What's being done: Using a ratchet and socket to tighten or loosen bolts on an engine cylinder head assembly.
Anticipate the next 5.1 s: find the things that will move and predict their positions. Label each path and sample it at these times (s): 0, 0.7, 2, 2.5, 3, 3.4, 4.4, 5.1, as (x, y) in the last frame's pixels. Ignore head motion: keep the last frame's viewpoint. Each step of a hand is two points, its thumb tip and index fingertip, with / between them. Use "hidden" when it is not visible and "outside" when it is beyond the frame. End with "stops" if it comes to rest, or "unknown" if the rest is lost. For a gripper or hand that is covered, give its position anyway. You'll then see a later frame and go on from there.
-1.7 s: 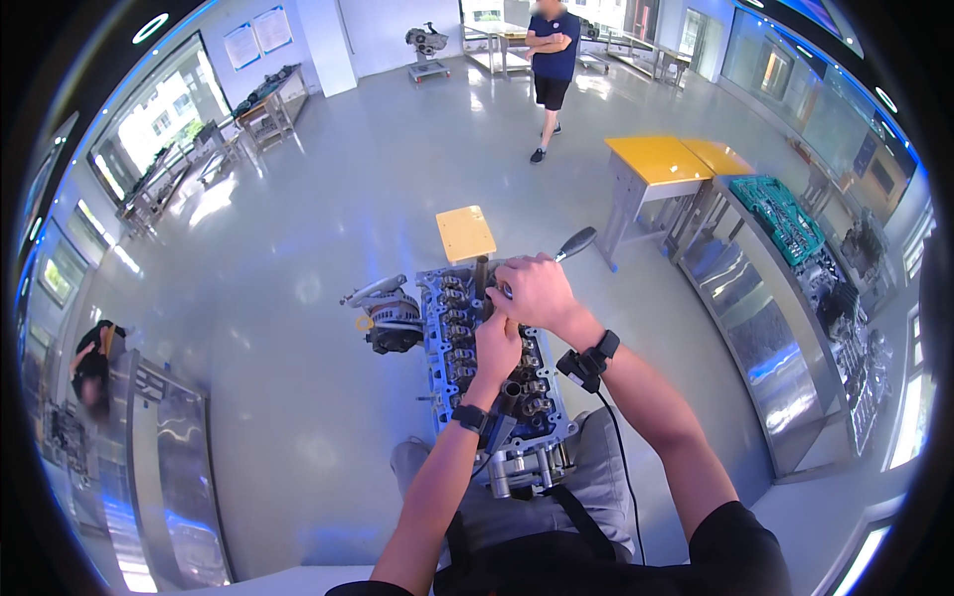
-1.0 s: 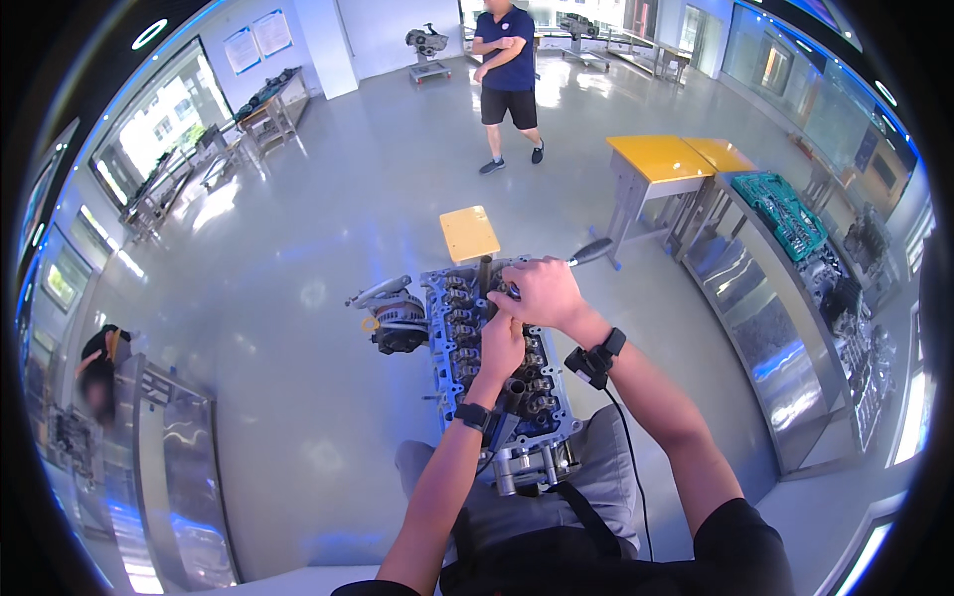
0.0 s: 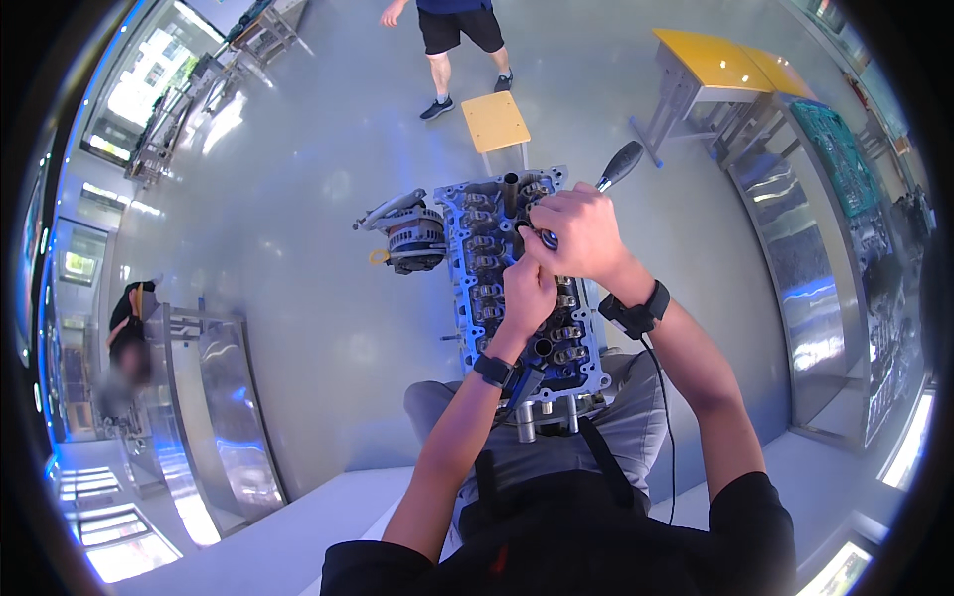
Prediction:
chrome ratchet wrench with dark grip and socket extension: (599, 188) (608, 212) (617, 197) (610, 184) (588, 179) (620, 210) (590, 170) (607, 188)
left hand: (547, 263)/(550, 259) (545, 260)/(550, 251) (547, 242)/(550, 236) (551, 242)/(553, 235) stops
right hand: (532, 232)/(554, 232) (525, 221)/(544, 227) (537, 220)/(555, 220) (530, 218)/(554, 217) (531, 231)/(549, 224) (531, 213)/(556, 209) (531, 228)/(547, 221) (529, 219)/(554, 220)

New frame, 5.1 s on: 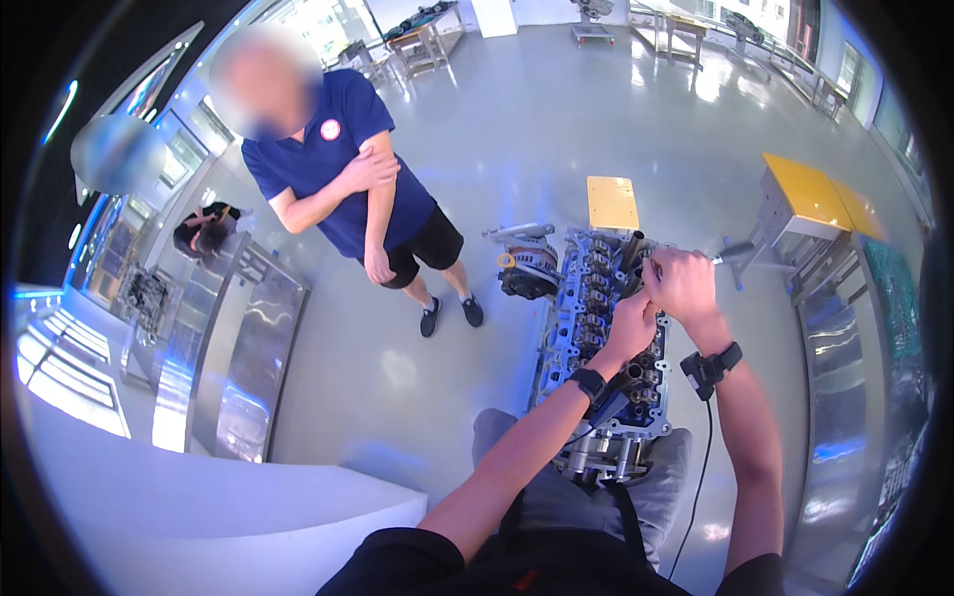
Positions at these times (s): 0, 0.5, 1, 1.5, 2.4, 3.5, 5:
chrome ratchet wrench with dark grip and socket extension: (714, 262) (705, 243) (723, 259) (730, 280) (712, 249) (723, 305) (701, 245)

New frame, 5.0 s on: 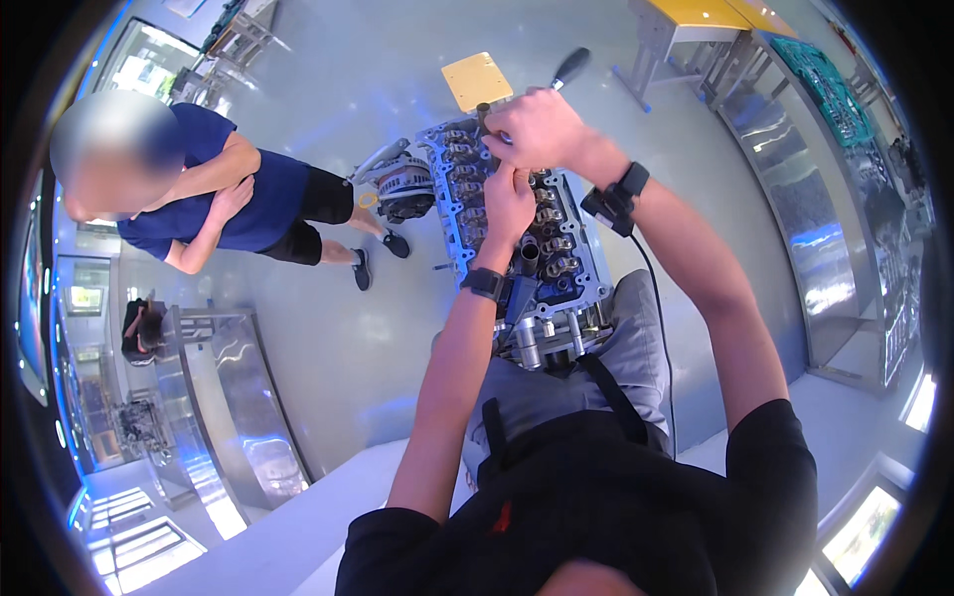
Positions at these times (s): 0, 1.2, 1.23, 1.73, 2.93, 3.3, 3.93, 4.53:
chrome ratchet wrench with dark grip and socket extension: (553, 89) (564, 124) (563, 123) (602, 176) (610, 174) (583, 120) (603, 131) (593, 135)
left hand: (530, 165)/(532, 160) (538, 211)/(539, 203) (538, 210)/(539, 201) (537, 192)/(537, 176) (531, 181)/(535, 177) (534, 184)/(540, 174) (543, 179)/(546, 173) (540, 184)/(539, 179)
right hand: (495, 143)/(509, 137) (518, 181)/(533, 172) (516, 182)/(531, 172) (511, 171)/(536, 162) (512, 164)/(537, 153) (523, 176)/(524, 157) (539, 163)/(541, 158) (536, 176)/(532, 170)

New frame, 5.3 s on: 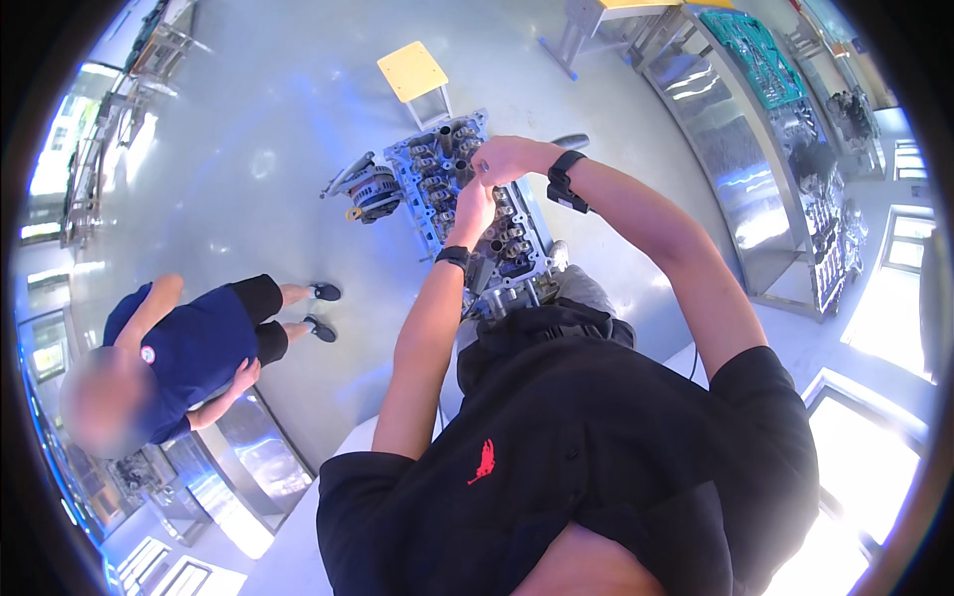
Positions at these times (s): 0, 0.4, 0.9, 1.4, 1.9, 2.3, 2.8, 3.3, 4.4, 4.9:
chrome ratchet wrench with dark grip and socket extension: (547, 146) (534, 216) (491, 172) (498, 170) (495, 177) (539, 204) (547, 178) (553, 152) (540, 151) (535, 136)
left hand: (492, 183)/(492, 181) (493, 190)/(493, 187) (496, 188)/(498, 182) (495, 189)/(496, 176) (496, 191)/(497, 179) (494, 191)/(495, 188) (496, 192)/(497, 192) (506, 192)/(505, 186) (501, 188)/(499, 187) (511, 177)/(508, 175)
right hand: (486, 186)/(488, 179) (477, 180)/(482, 187) (492, 190)/(494, 184) (491, 187)/(498, 184) (489, 187)/(493, 183) (478, 180)/(487, 185) (480, 188)/(485, 183) (493, 179)/(498, 176) (470, 174)/(480, 169) (494, 193)/(488, 174)

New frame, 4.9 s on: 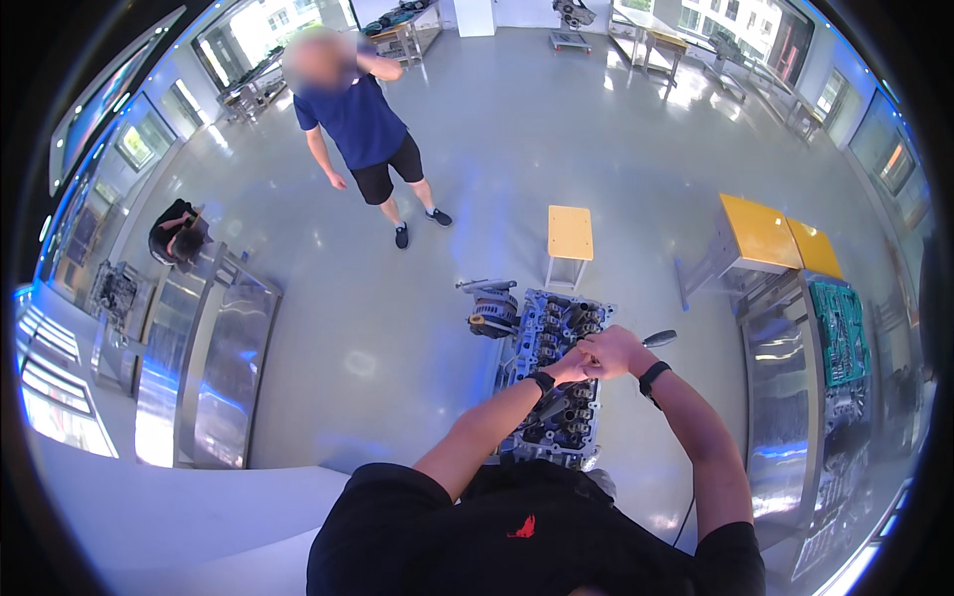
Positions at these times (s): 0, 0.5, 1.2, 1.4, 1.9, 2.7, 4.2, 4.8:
chrome ratchet wrench with dark grip and socket extension: (638, 344) (637, 365) (630, 383) (629, 383) (626, 379) (624, 374) (623, 370) (622, 353)
right hand: (586, 374)/(590, 356) (584, 350)/(590, 344) (587, 347)/(594, 346) (584, 346)/(591, 344) (581, 345)/(589, 342) (580, 343)/(588, 341) (580, 340)/(588, 339) (571, 347)/(582, 344)

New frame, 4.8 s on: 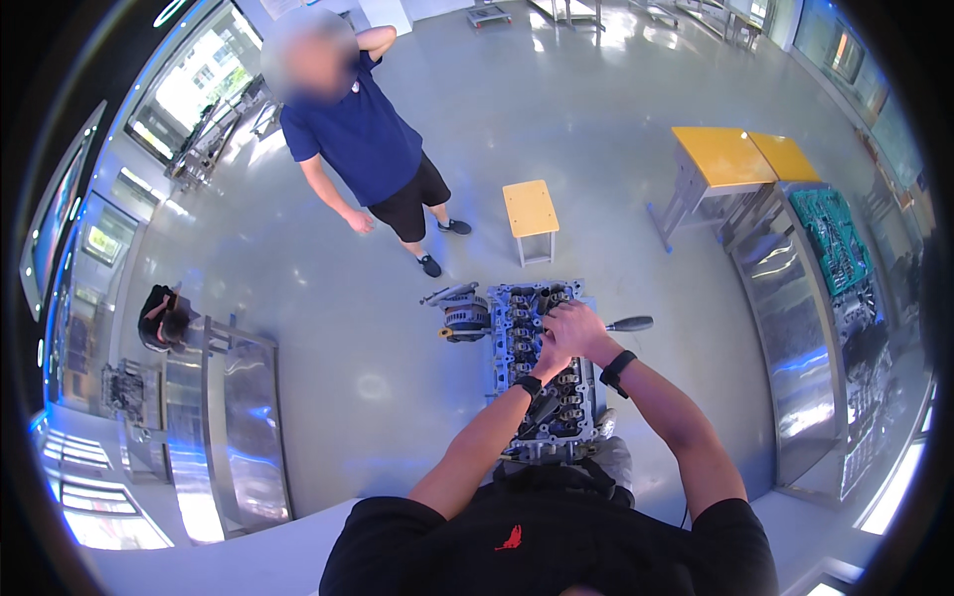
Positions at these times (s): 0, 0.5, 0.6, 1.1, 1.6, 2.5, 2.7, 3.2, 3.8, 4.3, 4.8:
chrome ratchet wrench with dark grip and socket extension: (604, 328) (592, 305) (590, 304) (583, 298) (584, 299) (593, 328) (591, 324) (593, 313) (574, 294) stops
right hand: (548, 337)/(558, 330) (553, 355)/(554, 339) (552, 356)/(553, 339) (552, 355)/(552, 337) (548, 350)/(553, 336) (537, 338)/(545, 330) (536, 339)/(543, 332) (538, 342)/(547, 333) (531, 338)/(539, 330) (530, 330)/(532, 325) (530, 321)/(535, 318)

